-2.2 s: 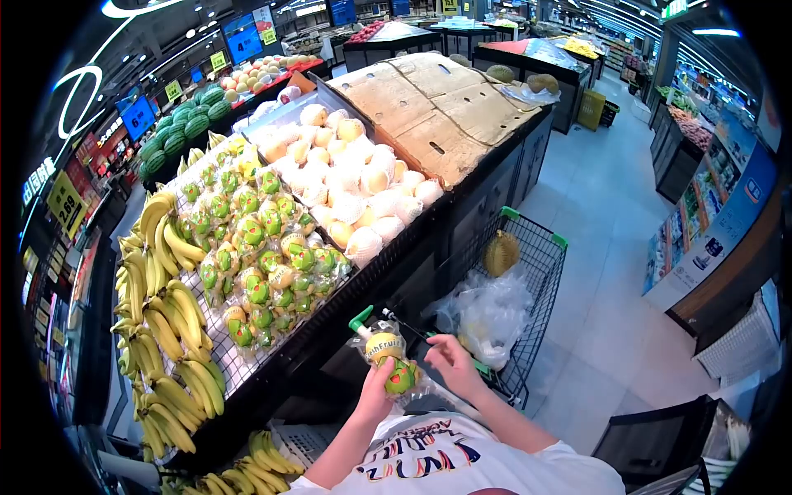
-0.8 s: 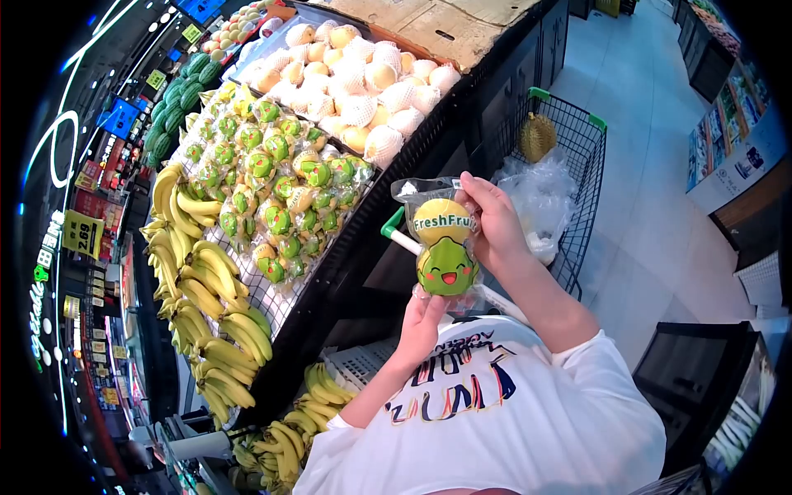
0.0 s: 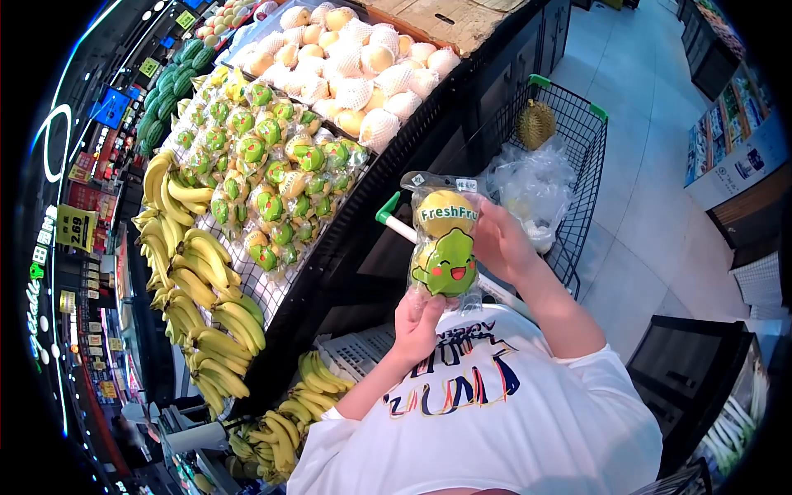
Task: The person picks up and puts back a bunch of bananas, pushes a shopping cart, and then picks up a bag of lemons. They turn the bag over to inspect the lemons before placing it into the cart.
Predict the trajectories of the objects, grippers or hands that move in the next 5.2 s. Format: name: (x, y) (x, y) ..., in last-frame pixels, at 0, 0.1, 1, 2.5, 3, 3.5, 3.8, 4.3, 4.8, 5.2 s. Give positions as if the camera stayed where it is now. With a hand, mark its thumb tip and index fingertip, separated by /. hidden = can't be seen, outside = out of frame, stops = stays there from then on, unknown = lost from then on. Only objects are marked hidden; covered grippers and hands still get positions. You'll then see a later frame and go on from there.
FreshFruit bag of lemons: (444, 241) (446, 241) (492, 236) (444, 249) (473, 234) (462, 245) (455, 247) (443, 243) (471, 257) (459, 284)
left hand: (437, 299)/(446, 284) (438, 299)/(447, 285) (474, 330)/(462, 322) (420, 285)/(435, 288) (443, 273)/(451, 304) (468, 289)/(441, 249) (463, 293)/(438, 250) (453, 288)/(419, 244) (414, 269)/(425, 252) (442, 270)/(449, 252)
right hand: (482, 197)/(453, 201) (484, 210)/(450, 208) (516, 209)/(466, 226) (473, 241)/(449, 223) (484, 225)/(463, 217) (458, 249)/(463, 217) (464, 265)/(459, 218) (438, 280)/(445, 227) (500, 240)/(443, 264) (475, 260)/(435, 302)

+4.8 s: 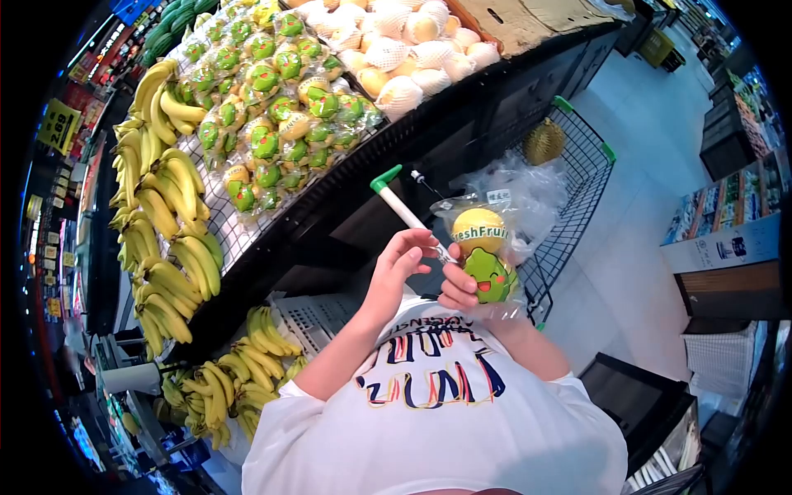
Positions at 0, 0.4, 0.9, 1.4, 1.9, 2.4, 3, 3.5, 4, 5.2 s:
FreshFruit bag of lemons: (483, 254) (462, 277) (410, 232) (420, 239) (383, 230) (350, 252) (309, 230) (296, 196) (263, 186) (269, 184)
left hand: (418, 249)/(429, 235) (451, 259)/(456, 242) (387, 214)/(407, 204) (395, 220)/(435, 220) (360, 215)/(396, 210) (323, 239)/(357, 231) (297, 229)/(329, 217) (302, 204)/(311, 185) (264, 194)/(277, 180) (261, 211)/(279, 173)
right hand: (515, 244)/(454, 253) (484, 258)/(433, 290) (435, 305)/(424, 281) (437, 279)/(427, 279) (417, 291)/(416, 294) (404, 273)/(389, 254) (346, 212)/(341, 200) (294, 151)/(294, 154) (290, 138)/(305, 101) (278, 136)/(279, 140)

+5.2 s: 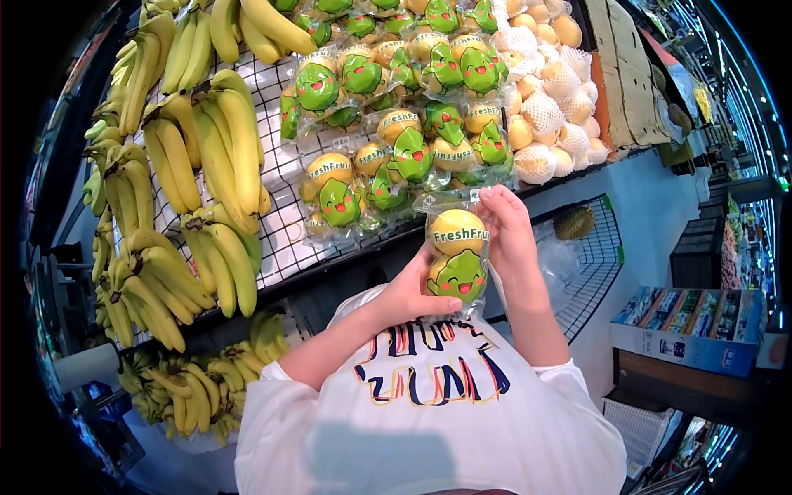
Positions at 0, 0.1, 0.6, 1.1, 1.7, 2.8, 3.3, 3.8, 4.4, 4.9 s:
FreshFruit bag of lemons: (457, 254) (455, 254) (464, 235) (442, 224) (446, 247) (452, 222) (460, 220) (465, 220) (504, 241) (417, 235)
left hand: (461, 303)/(461, 237) (462, 303)/(457, 235) (465, 300)/(432, 216) (430, 261)/(424, 208) (462, 296)/(436, 226) (438, 267)/(447, 262) (445, 270)/(458, 269) (453, 273)/(454, 267) (449, 267)/(439, 272) (432, 257)/(438, 239)
right hand: (485, 194)/(484, 200) (489, 196)/(485, 196) (480, 236)/(441, 205) (459, 235)/(451, 190) (475, 198)/(466, 200) (502, 198)/(490, 181) (495, 224)/(468, 203) (519, 213)/(466, 193) (538, 218)/(484, 203) (495, 230)/(477, 221)

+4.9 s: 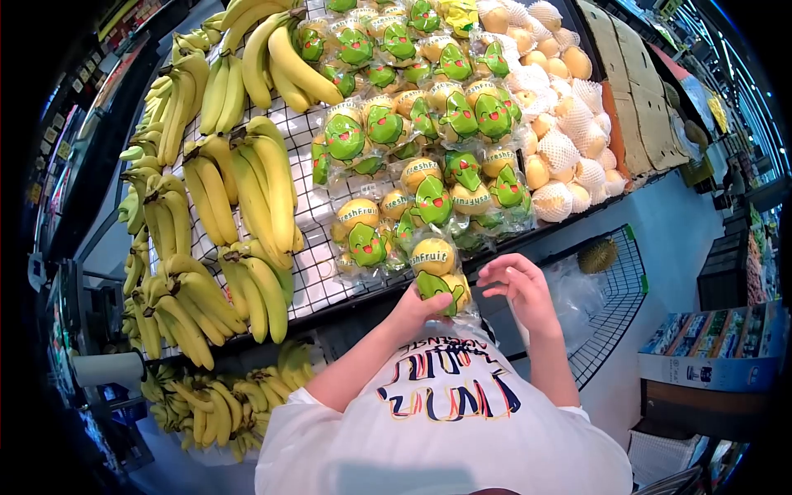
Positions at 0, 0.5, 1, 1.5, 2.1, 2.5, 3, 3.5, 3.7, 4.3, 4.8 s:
FreshFruit bag of lemons: (438, 275) (363, 192) (365, 87) (376, 87) (368, 95) stops
FreshFruit bag of lemons: (490, 57) (490, 57) (490, 57) (490, 57) (490, 57) (490, 57) (490, 57) (490, 57) (490, 57) (497, 40) (571, 148)
wire shopping cart with green trim: (584, 301) (584, 301) (583, 307) (589, 302) (600, 297) (610, 288) (627, 283) (630, 279) (634, 281) (626, 277) (626, 277)
left hand: (449, 296)/(456, 279) (369, 186)/(374, 183) (385, 79)/(326, 51) (383, 78)/(359, 58) (419, 160)/(413, 128) (494, 267)/(468, 275) (485, 291)/(473, 302) (545, 140)/(552, 134) (516, 72)/(497, 39) (513, 52)/(479, 21) (553, 111)/(586, 113)
right hand: (507, 270)/(491, 263) (515, 297)/(527, 286) (508, 315)/(516, 317) (509, 315)/(516, 316) (534, 307)/(538, 308) (541, 305)/(544, 305) (545, 302)/(553, 299) (550, 300)/(559, 294) (553, 295)/(562, 286) (556, 277)/(557, 276) (589, 223)/(597, 211)

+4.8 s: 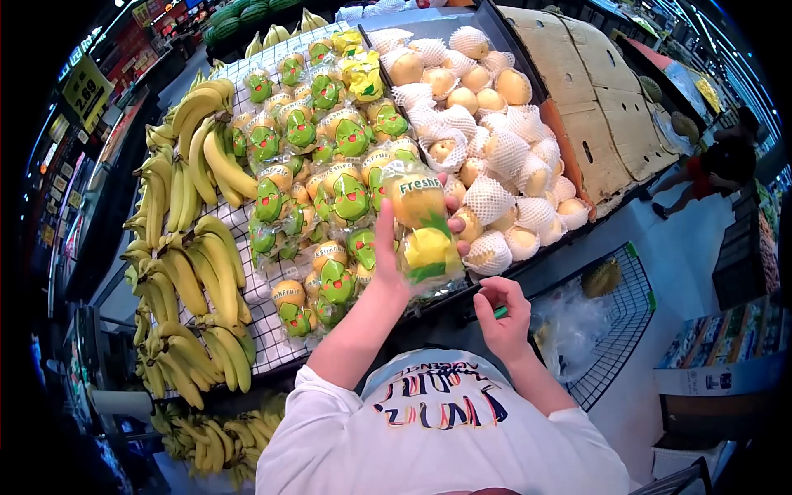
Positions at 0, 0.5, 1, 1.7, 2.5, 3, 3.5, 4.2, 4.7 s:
FreshFruit bag of lemons: (422, 226) (431, 274) (435, 288) (440, 300) (468, 298) (450, 308) (457, 303) (462, 295) (458, 291)
left hand: (379, 197)/(443, 176) (389, 237)/(457, 238) (394, 249)/(462, 257) (394, 264)/(467, 271) (455, 273)/(454, 247) (394, 270)/(455, 261) (415, 290)/(442, 251) (422, 259)/(442, 242) (415, 256)/(434, 246)
right hand: (475, 297)/(485, 281) (439, 320)/(458, 298) (443, 327)/(450, 322) (446, 339)/(460, 334) (484, 339)/(477, 301) (441, 364)/(473, 317) (456, 348)/(468, 299) (488, 320)/(465, 293) (485, 312)/(472, 285)

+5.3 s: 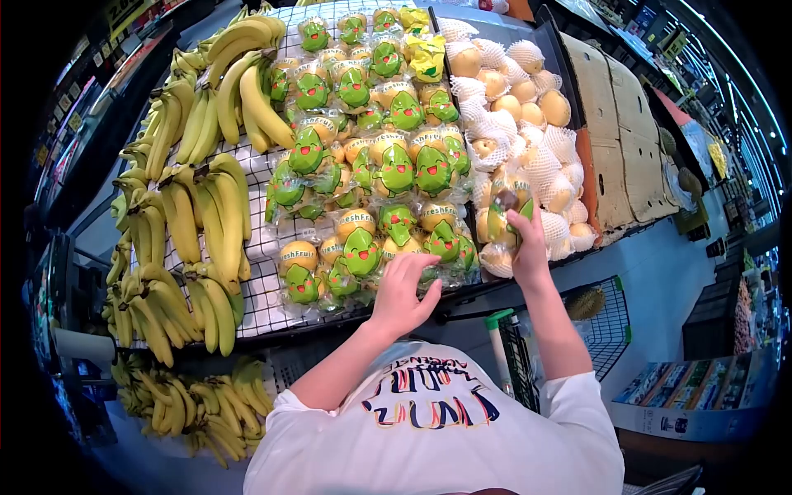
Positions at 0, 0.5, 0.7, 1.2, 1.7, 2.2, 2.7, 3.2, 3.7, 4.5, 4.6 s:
FreshFruit bag of lemons: (509, 210) (450, 82) (426, 77) (434, 99) stops
FreshFruit bag of lemons: (395, 165) (395, 165) (395, 165) (395, 165) (395, 165) (391, 163) (434, 235) (455, 303) (453, 287) (476, 291) (465, 297)
left hand: (437, 286)/(435, 260) (413, 293)/(420, 266) (410, 293)/(420, 267) (409, 291)/(419, 267) (407, 294)/(418, 270) (411, 293)/(417, 270) (407, 281)/(402, 250) (411, 262)/(462, 254) (409, 257)/(444, 248) (436, 290)/(467, 260) (442, 301)/(475, 261)
right hand: (511, 214)/(512, 194) (439, 94)/(466, 73) (417, 90)/(441, 65) (427, 99)/(450, 82) (399, 157)/(412, 116) (385, 192)/(372, 160) (473, 243)/(443, 224) (464, 351)/(483, 301) (480, 320)/(477, 282) (476, 329)/(505, 320) (474, 338)/(476, 336)

